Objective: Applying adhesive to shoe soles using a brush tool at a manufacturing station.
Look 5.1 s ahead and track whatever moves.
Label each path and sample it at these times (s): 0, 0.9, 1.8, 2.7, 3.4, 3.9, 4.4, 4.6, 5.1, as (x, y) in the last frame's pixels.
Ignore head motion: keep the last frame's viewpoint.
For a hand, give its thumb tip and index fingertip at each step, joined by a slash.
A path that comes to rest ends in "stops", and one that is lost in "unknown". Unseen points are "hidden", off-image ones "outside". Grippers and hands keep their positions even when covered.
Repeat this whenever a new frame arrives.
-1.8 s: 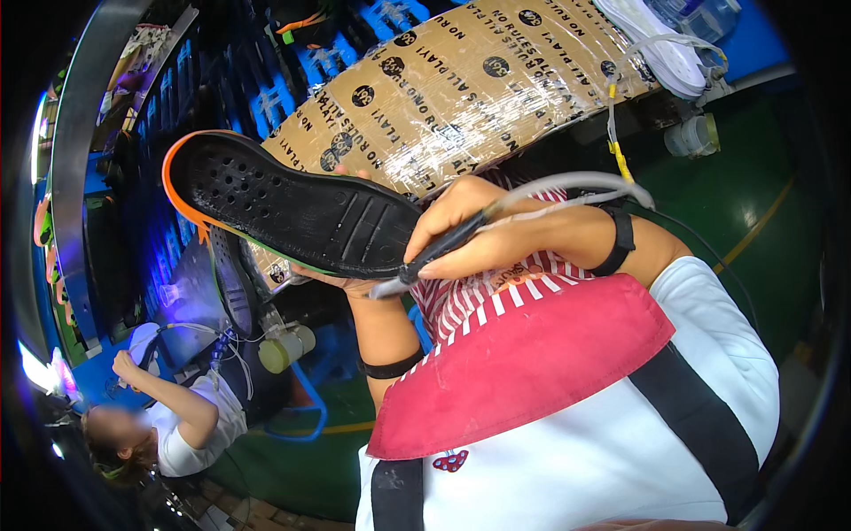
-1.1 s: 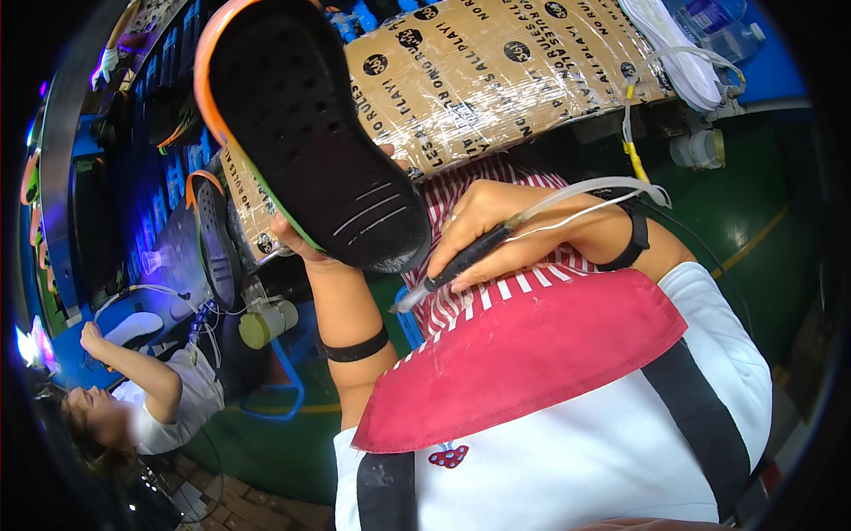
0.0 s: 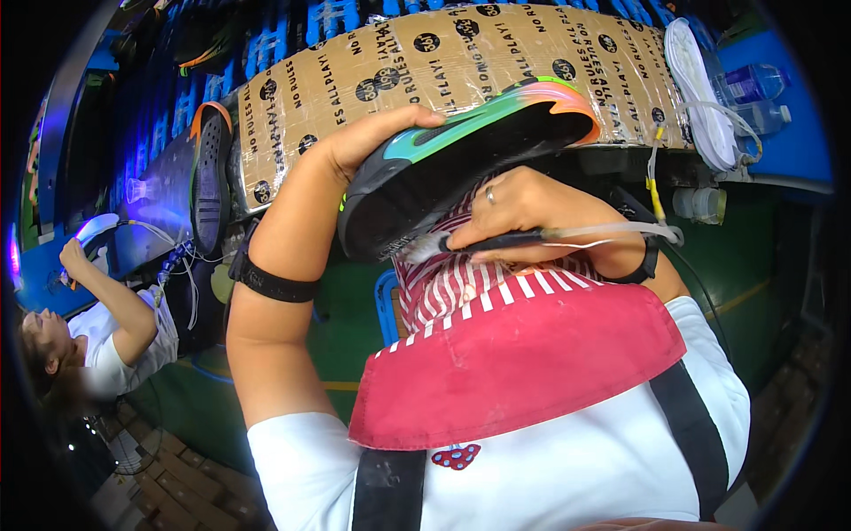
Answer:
black-handled glue brush with tube: (479, 243) (488, 231) (513, 190) (514, 172) (530, 141) (541, 122) (571, 123) (575, 115) (617, 117)
black sole with orange-green trim: (459, 159) (433, 165) (424, 158) (440, 160) (457, 157) (435, 145) (379, 107) (357, 101) hidden
left hand: (440, 113)/(450, 136) (416, 115)/(423, 136) (385, 116)/(399, 125) (385, 133)/(416, 147) (404, 137)/(444, 143) (377, 136)/(424, 132) (268, 176)/(338, 124) (266, 203)/(292, 160) unknown
right hand: (481, 260)/(461, 246) (503, 243)/(478, 231) (507, 204)/(500, 184) (513, 191)/(500, 162) unknown

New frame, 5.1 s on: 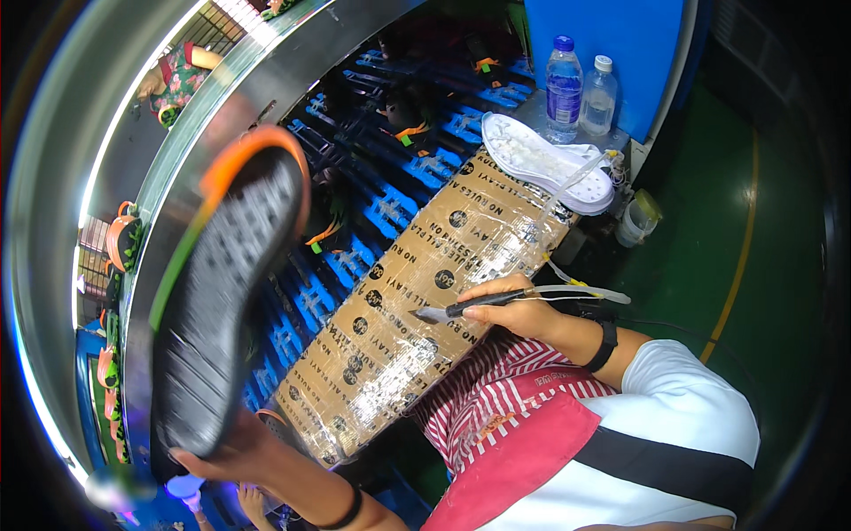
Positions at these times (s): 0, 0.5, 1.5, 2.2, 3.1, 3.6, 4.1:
black-handled glue brush with tube: (476, 304) (498, 297) (472, 307) (462, 330) (383, 398) (391, 435) (397, 424)
black sole with orange-green trim: (223, 292) (205, 79) hidden hidden hidden hidden hidden
black sole with orange-green trim: (124, 239) (124, 239) (138, 300) (381, 393) (384, 400) (373, 402) (373, 398)
left hand: (170, 452)/(160, 399) (149, 175)/(128, 175) (140, 356)/(143, 308) (385, 420)/(406, 387) (385, 421)/(407, 386) (380, 425)/(398, 391) (378, 423)/(397, 395)
right hand: (468, 315)/(458, 303) (492, 307)/(483, 296) (471, 312)/(462, 304) (470, 333)/(459, 320) (386, 405)/(374, 395) (396, 439)/(382, 433) (404, 432)/(388, 426)

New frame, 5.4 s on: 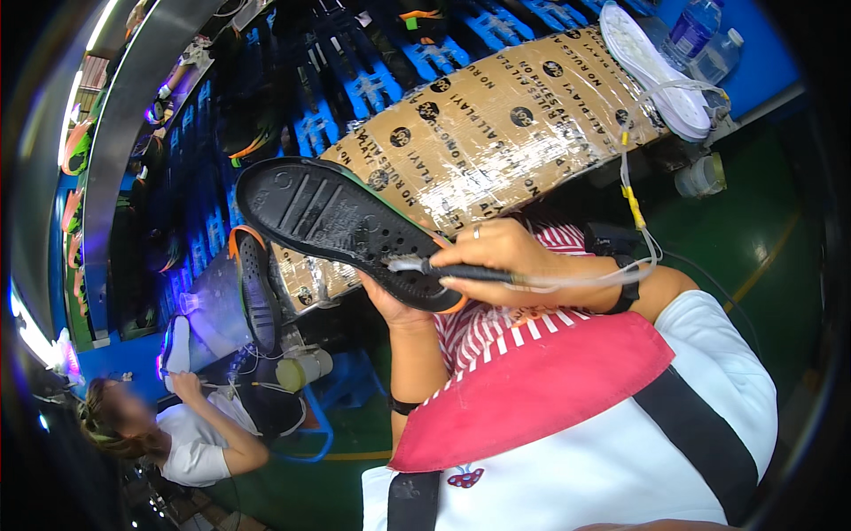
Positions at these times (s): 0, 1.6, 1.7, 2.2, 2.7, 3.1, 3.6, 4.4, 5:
black-handled glue brush with tube: (452, 269) (428, 293) (424, 282) (433, 274) (453, 277) (462, 301) (456, 289) (459, 299) (472, 309)
black sole with orange-green trim: (348, 232) (296, 265) (293, 263) (303, 254) (292, 229) (338, 202) (348, 209) (453, 218) (449, 241)
left hand: (352, 264)/(387, 221) (321, 297)/(348, 244) (316, 298)/(339, 247) (315, 293)/(343, 242) (306, 286)/(349, 232) (330, 268)/(354, 227) (331, 261)/(359, 226) (409, 228)/(431, 223) (420, 234)/(439, 240)
right hand: (455, 284)/(444, 266) (435, 305)/(418, 294) (428, 300)/(410, 286) (438, 293)/(419, 277) (459, 296)/(440, 284) (468, 316)/(446, 302) (463, 313)/(442, 300) (465, 312)/(445, 306) (479, 321)/(456, 313)

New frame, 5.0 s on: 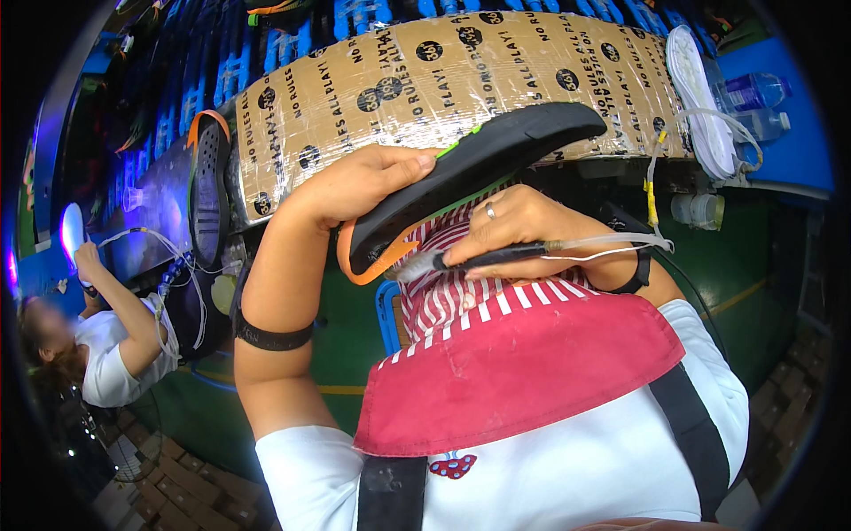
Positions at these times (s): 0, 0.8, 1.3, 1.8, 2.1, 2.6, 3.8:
black-handled glue brush with tube: (472, 260) (509, 153) (493, 154) (474, 75) (473, 87) (457, 119) (438, 191)
black sole with orange-green trim: (459, 175) (351, 175) (399, 175) hidden hidden hidden hidden
left hand: (430, 157)/(444, 171) (292, 184)/(338, 138) (349, 188)/(407, 149) unknown
right hand: (475, 277)/(453, 261) (519, 167)/(501, 141) (489, 164)/(474, 141) (459, 78)/(462, 65) (450, 95)/(447, 83) (443, 133)/(445, 116) (430, 214)/(421, 187)

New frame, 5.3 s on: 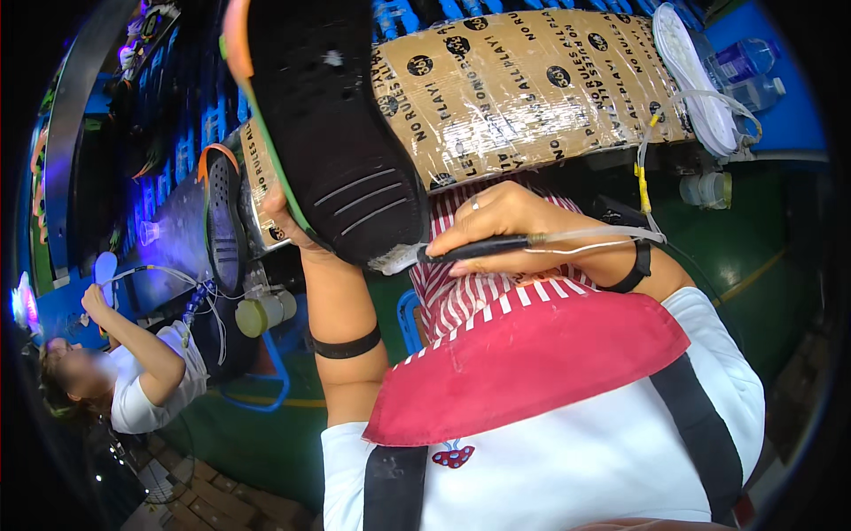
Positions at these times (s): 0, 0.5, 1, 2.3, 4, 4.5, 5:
black-handled glue brush with tube: (455, 251) (469, 277) (457, 257) (478, 255) (521, 120) (535, 124) (531, 119)
black sole with orange-green trim: (332, 133) (418, 141) (440, 178) (402, 191) (305, 146) stops
left hand: (263, 195)/(307, 127) (342, 135)/(387, 127) (409, 132)/(425, 145) (358, 160)/(383, 165) (746, 463)/(748, 473) unknown
right hand: (468, 280)/(441, 258) (480, 298)/(456, 286) (472, 276)/(449, 269) (488, 269)/(468, 255) (529, 130)/(518, 109) (544, 130)/(534, 112) (545, 119)/(535, 103)

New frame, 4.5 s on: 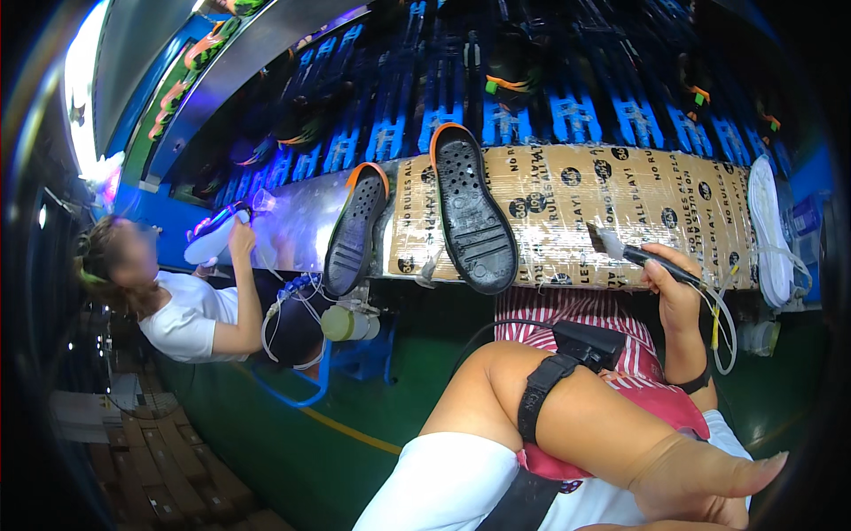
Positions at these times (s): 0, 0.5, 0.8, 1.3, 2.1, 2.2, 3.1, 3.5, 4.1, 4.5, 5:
black-handled glue brush with tube: (644, 259) (642, 254) (653, 227) (597, 175) (611, 168) (624, 180) (697, 234) (727, 263) (718, 263) (752, 262) (745, 274)
black sole with orange-green trim: (472, 208) (472, 208) (472, 208) (459, 201) (470, 196) (469, 198) (471, 212) (403, 225) stops
black sole with orange-green trim: hidden hidden hidden outside outside outside outside outside outside (505, 57) (549, 211)
right hand: (649, 265)/(646, 248) (652, 258)/(649, 241) (654, 224)/(649, 212) (602, 173)/(600, 166) (612, 169)/(614, 160) (626, 181)/(627, 173) (706, 241)/(701, 225) (733, 271)/(728, 256) (725, 270)/(719, 256) (758, 271)/(753, 257) (750, 276)/(743, 263)

